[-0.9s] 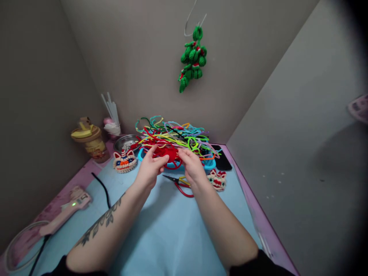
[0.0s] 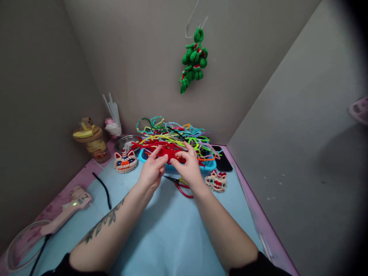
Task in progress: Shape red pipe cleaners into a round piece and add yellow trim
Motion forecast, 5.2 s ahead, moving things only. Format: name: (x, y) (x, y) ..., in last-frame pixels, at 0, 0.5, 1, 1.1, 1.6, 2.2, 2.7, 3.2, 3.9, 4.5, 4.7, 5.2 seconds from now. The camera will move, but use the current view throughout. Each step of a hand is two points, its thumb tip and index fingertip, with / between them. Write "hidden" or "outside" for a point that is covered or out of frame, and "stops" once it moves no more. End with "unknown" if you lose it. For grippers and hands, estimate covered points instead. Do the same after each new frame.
left hand: (170, 156)/(162, 146) (171, 157)/(166, 147) (171, 156)/(165, 146) (169, 155)/(162, 145) (170, 156)/(161, 145) (169, 153)/(157, 142) (168, 154)/(153, 140) (168, 155)/(156, 138) (168, 160)/(165, 156) (168, 162)/(168, 148) (163, 156)/(162, 145) (170, 155)/(159, 146)
right hand: (172, 159)/(174, 159) (172, 159)/(174, 163) (172, 159)/(174, 162) (172, 159)/(173, 159) (172, 160)/(172, 161) (179, 153)/(179, 153) (178, 154)/(179, 159) (179, 151)/(179, 157) (177, 153)/(175, 157) (176, 154)/(178, 160) (177, 154)/(178, 159) (180, 151)/(180, 157)

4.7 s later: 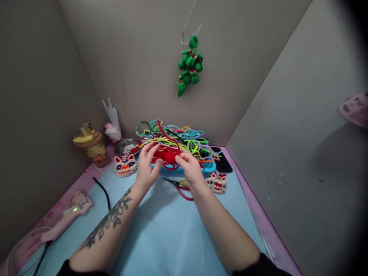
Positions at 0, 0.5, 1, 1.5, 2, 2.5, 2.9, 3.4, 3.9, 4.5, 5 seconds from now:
round red pipe cleaner piece: (170, 157) (173, 155) (171, 159) (168, 158) (165, 156) (167, 157) (171, 159) (173, 159) (180, 172) (171, 157) (169, 158)
left hand: (162, 159)/(161, 148) (170, 158)/(158, 149) (171, 159)/(163, 152) (168, 158)/(160, 151) (163, 155)/(155, 148) (164, 157)/(158, 150) (171, 162)/(166, 153) (172, 164)/(171, 156) (179, 179)/(185, 173) (170, 160)/(166, 152) (171, 160)/(163, 152)
right hand: (176, 156)/(177, 161) (179, 153)/(179, 160) (182, 152)/(182, 148) (182, 157)/(182, 162) (177, 162)/(177, 166) (181, 159)/(179, 161) (180, 162)/(176, 165) (179, 157)/(177, 157) (189, 151)/(191, 153) (173, 161)/(173, 160) (174, 160)/(172, 163)

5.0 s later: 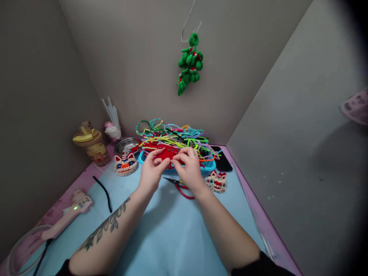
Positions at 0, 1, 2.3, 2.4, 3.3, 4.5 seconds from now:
left hand: (171, 159)/(163, 151) (171, 158)/(168, 157) (173, 163)/(168, 157) (174, 163)/(169, 159) (171, 161)/(165, 154) (172, 160)/(165, 152)

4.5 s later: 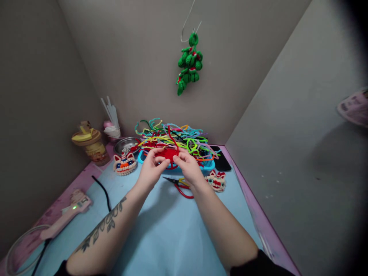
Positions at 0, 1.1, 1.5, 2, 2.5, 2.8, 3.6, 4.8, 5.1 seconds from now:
round red pipe cleaner piece: (171, 156) (168, 155) (170, 155) (171, 153) (166, 153) (168, 157) (168, 157) (169, 160) (173, 168)
left hand: (171, 160)/(164, 152) (170, 162)/(160, 148) (165, 157)/(158, 148) (164, 155)/(158, 147) (166, 155)/(155, 147) (168, 156)/(158, 148) (167, 158)/(156, 147) (170, 166)/(168, 153) (174, 173)/(173, 164)
right hand: (173, 155)/(176, 163) (174, 157)/(176, 161) (175, 155)/(177, 160) (177, 153)/(180, 158) (170, 157)/(173, 160) (178, 152)/(178, 151) (177, 154)/(173, 154) (173, 159)/(172, 162) (173, 160)/(173, 164)

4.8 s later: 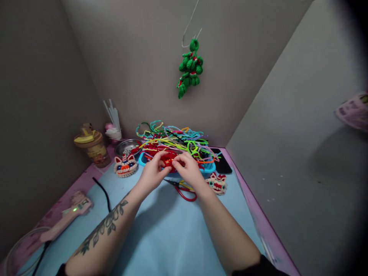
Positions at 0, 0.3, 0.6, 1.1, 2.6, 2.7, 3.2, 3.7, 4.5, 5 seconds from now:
round red pipe cleaner piece: (170, 163) (174, 170) (179, 176) (180, 179) (171, 159) (171, 159) (172, 159) (171, 163) (171, 160) (172, 160)
left hand: (171, 168)/(169, 156) (175, 175)/(174, 166) (179, 179)/(177, 172) (180, 182)/(178, 185) (170, 162)/(165, 157) (170, 162)/(165, 157) (168, 160)/(156, 148) (167, 163)/(168, 164) (165, 160)/(165, 164) (168, 160)/(168, 162)
right hand: (174, 162)/(173, 164) (174, 162)/(174, 166) (179, 157)/(178, 162) (175, 168)/(173, 170) (175, 160)/(176, 163) (176, 160)/(175, 162) (176, 160)/(176, 162) (175, 165)/(174, 168) (182, 155)/(177, 155) (177, 160)/(177, 162)

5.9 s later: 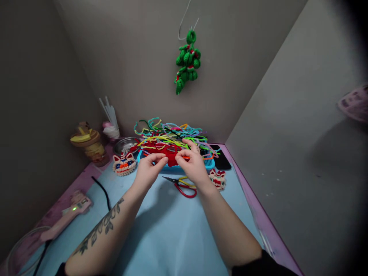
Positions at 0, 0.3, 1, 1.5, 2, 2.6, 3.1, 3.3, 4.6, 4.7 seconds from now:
round red pipe cleaner piece: (171, 159) (171, 158) (172, 160) (172, 161) (172, 160) (177, 152) (170, 155) stops
left hand: (168, 158)/(167, 159) (166, 159)/(165, 163) (169, 163)/(169, 163) (170, 162)/(169, 163) (170, 163)/(170, 166) (168, 157)/(164, 160) (169, 159)/(165, 164) stops
right hand: (178, 156)/(177, 160) (177, 155)/(175, 154) (176, 158)/(176, 163) (176, 157)/(176, 163) (174, 157)/(175, 163) (184, 148)/(183, 152) (174, 154)/(176, 155) (175, 153)/(178, 159) (171, 156)/(170, 159) (171, 156)/(171, 160)

